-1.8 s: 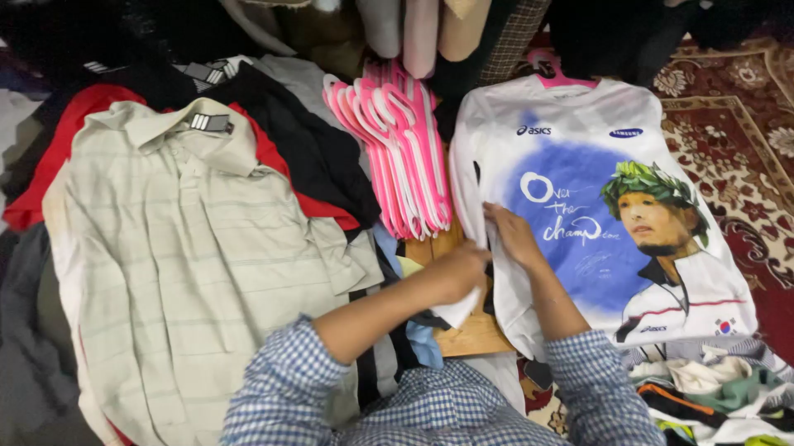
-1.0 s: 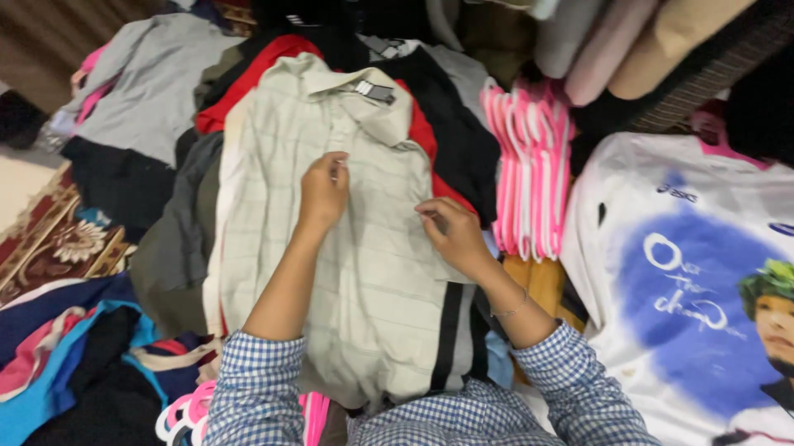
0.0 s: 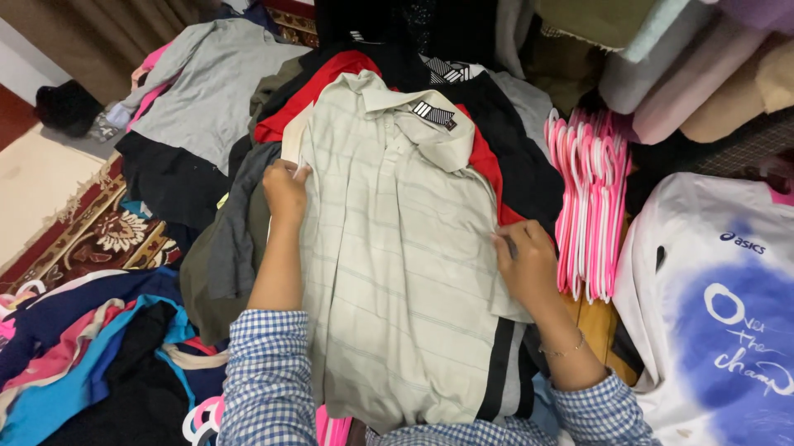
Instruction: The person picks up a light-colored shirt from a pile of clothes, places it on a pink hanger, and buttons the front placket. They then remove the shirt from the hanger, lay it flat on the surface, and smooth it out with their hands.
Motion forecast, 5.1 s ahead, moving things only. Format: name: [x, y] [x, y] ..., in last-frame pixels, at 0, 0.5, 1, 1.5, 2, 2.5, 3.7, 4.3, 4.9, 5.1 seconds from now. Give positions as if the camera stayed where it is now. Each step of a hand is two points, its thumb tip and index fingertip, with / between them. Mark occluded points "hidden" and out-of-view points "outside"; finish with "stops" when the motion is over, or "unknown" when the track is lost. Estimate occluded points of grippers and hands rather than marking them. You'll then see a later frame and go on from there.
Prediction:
pale green striped polo shirt: [395, 254] [402, 256] [408, 259] [425, 277] [493, 288] [575, 277] outside outside [773, 400] [756, 401]
left hand: [307, 169]/[295, 168] [317, 158]/[298, 161] [280, 153]/[289, 154] [292, 163]/[281, 159] [366, 155]/[367, 157] [485, 160]/[490, 166] [698, 128]/[701, 122] [594, 263]/[568, 262] [590, 345]/[565, 341] [587, 346]/[565, 342]
right hand: [491, 237]/[498, 234] [498, 252]/[499, 240] [506, 265]/[510, 232] [579, 236]/[577, 227] [697, 239]/[697, 226] [779, 256]/[786, 256] outside outside outside [776, 436]/outside

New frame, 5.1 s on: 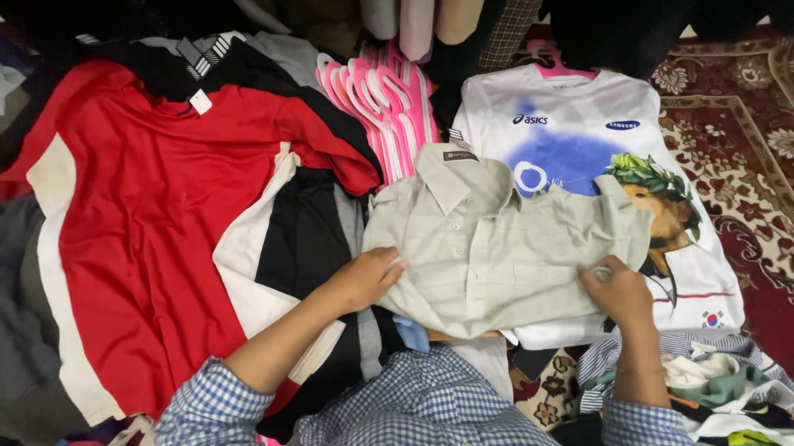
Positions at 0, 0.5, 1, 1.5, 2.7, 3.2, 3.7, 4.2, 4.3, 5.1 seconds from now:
pale green striped polo shirt: [496, 254] [467, 254] [425, 230] [434, 230] [434, 230] [434, 230] [434, 230] [504, 254] [508, 253] [517, 226]
pink plastic hanger: hidden hidden hidden hidden [369, 129] [361, 139] [443, 180] [559, 189] [572, 189] [561, 194]
left hand: [406, 266]/[392, 271] [406, 189]/[416, 178] [395, 208]/[402, 183] [395, 209]/[404, 188] [354, 160]/[357, 150] [315, 173]/[327, 159] [355, 181]/[379, 176] [437, 157]/[440, 160] [447, 168]/[452, 172] [482, 151]/[470, 160]
right hand: [580, 268]/[596, 278] [461, 189]/[465, 182] [431, 145]/[431, 137] [422, 149]/[428, 157] [340, 178]/[354, 164] [364, 196]/[365, 168] [478, 212]/[486, 126] [579, 232]/[602, 177] [593, 234]/[615, 181] [575, 229]/[585, 174]

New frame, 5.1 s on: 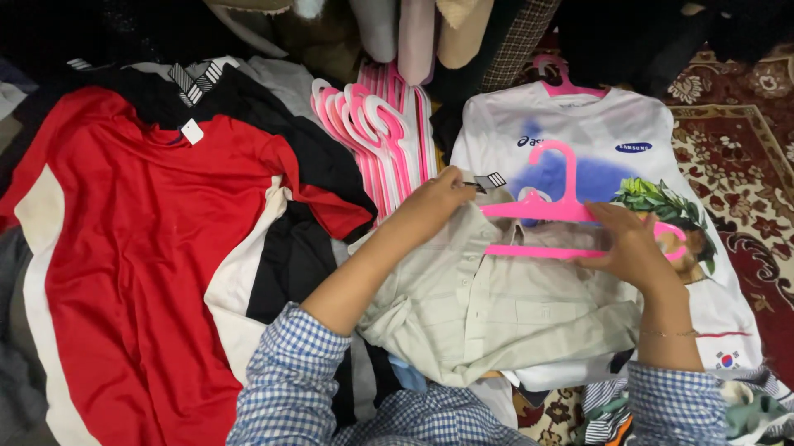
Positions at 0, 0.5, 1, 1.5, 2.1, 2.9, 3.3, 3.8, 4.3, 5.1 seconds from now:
pale green striped polo shirt: [502, 297] [505, 300] [499, 304] [490, 300] [460, 312] [475, 306] [473, 304] [470, 307] [465, 304] [448, 294]
pink plastic hanger: [561, 225] [572, 232] [548, 230] [538, 234] [529, 231] [507, 235] [501, 233] [486, 225] [483, 219] [448, 198]
left hand: [473, 192]/[461, 200] [470, 199]/[486, 189] [474, 179]/[479, 178] [384, 250]/[372, 240] [291, 246]/[300, 238] [432, 225]/[449, 196] [437, 222]/[448, 201] [457, 192]/[464, 192] [455, 198]/[465, 197] [395, 208]/[388, 191]
right hand: [575, 263]/[586, 205] [583, 275]/[601, 217] [555, 270]/[570, 216] [549, 274]/[565, 222] [540, 273]/[554, 216] [518, 273]/[524, 215] [510, 272]/[517, 216] [486, 270]/[491, 210] [480, 263]/[487, 204] [465, 243]/[464, 185]

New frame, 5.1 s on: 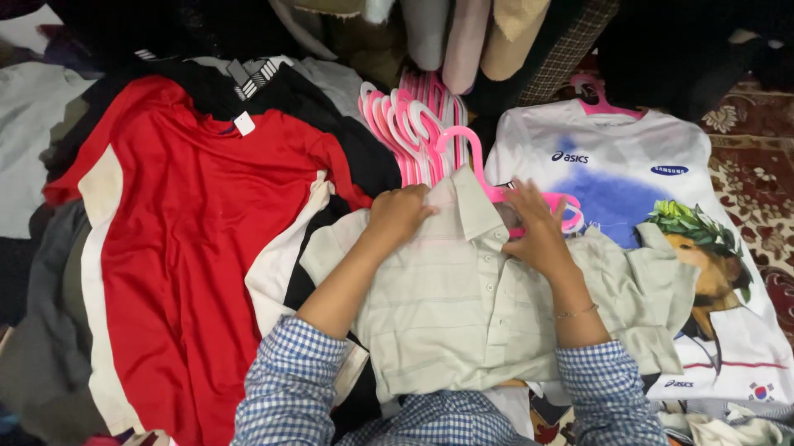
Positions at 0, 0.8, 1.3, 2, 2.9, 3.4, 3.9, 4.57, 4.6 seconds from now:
pink plastic hanger: [486, 204] [497, 212] [482, 218] [494, 210] [513, 211] [507, 213] stops
left hand: [434, 210]/[427, 193] [429, 211]/[430, 195] [428, 217]/[434, 201] [446, 213]/[448, 198] [442, 205]/[447, 192] [473, 229]/[475, 226] [493, 296]/[494, 291] [495, 319]/[495, 316] [496, 319]/[495, 316]
right hand: [500, 249]/[504, 192] [593, 237]/[601, 234] [597, 227]/[603, 220] [494, 236]/[496, 227] [526, 197]/[524, 175] [518, 196]/[516, 180] [507, 275]/[510, 271] [493, 332]/[512, 317] [493, 332]/[512, 317]

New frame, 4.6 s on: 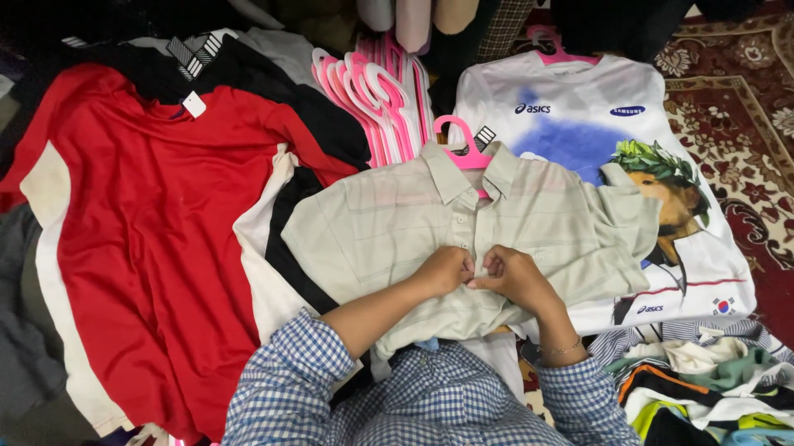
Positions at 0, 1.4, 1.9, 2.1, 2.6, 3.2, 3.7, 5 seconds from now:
left hand: [473, 275]/[472, 272] [480, 246]/[482, 241] [477, 245]/[478, 236] [478, 246]/[478, 237] [489, 246]/[483, 239] [479, 247]/[479, 241] [480, 243]/[476, 237] [460, 231]/[467, 229]
right hand: [471, 286]/[488, 269] [488, 252]/[506, 249] [489, 248]/[501, 247] [482, 253]/[499, 249] [484, 255]/[507, 246] [478, 258]/[496, 250] [484, 251]/[490, 252] [475, 238]/[488, 233]

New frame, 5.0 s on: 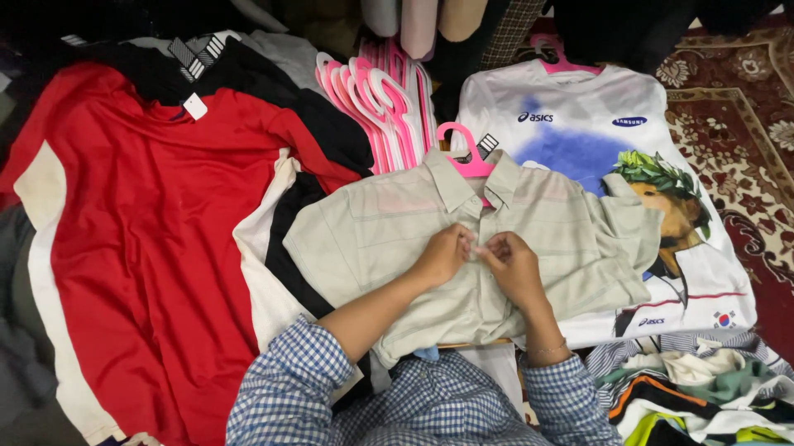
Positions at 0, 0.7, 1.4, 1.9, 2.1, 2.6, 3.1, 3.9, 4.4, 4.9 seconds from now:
left hand: [462, 242]/[470, 239] [471, 255]/[475, 251] [480, 255]/[480, 248] [483, 251]/[488, 241] [483, 246]/[488, 238] [486, 241]/[489, 235] [485, 237]/[484, 230] [487, 246]/[486, 235] [465, 228]/[473, 216] [476, 231]/[477, 226]
right hand: [478, 250]/[491, 245] [479, 270]/[492, 250] [503, 250]/[504, 245] [491, 250]/[498, 242] [493, 248]/[500, 238] [492, 249]/[501, 239] [489, 247]/[507, 239] [499, 249]/[515, 245] [484, 225]/[490, 228] [490, 234]/[492, 229]

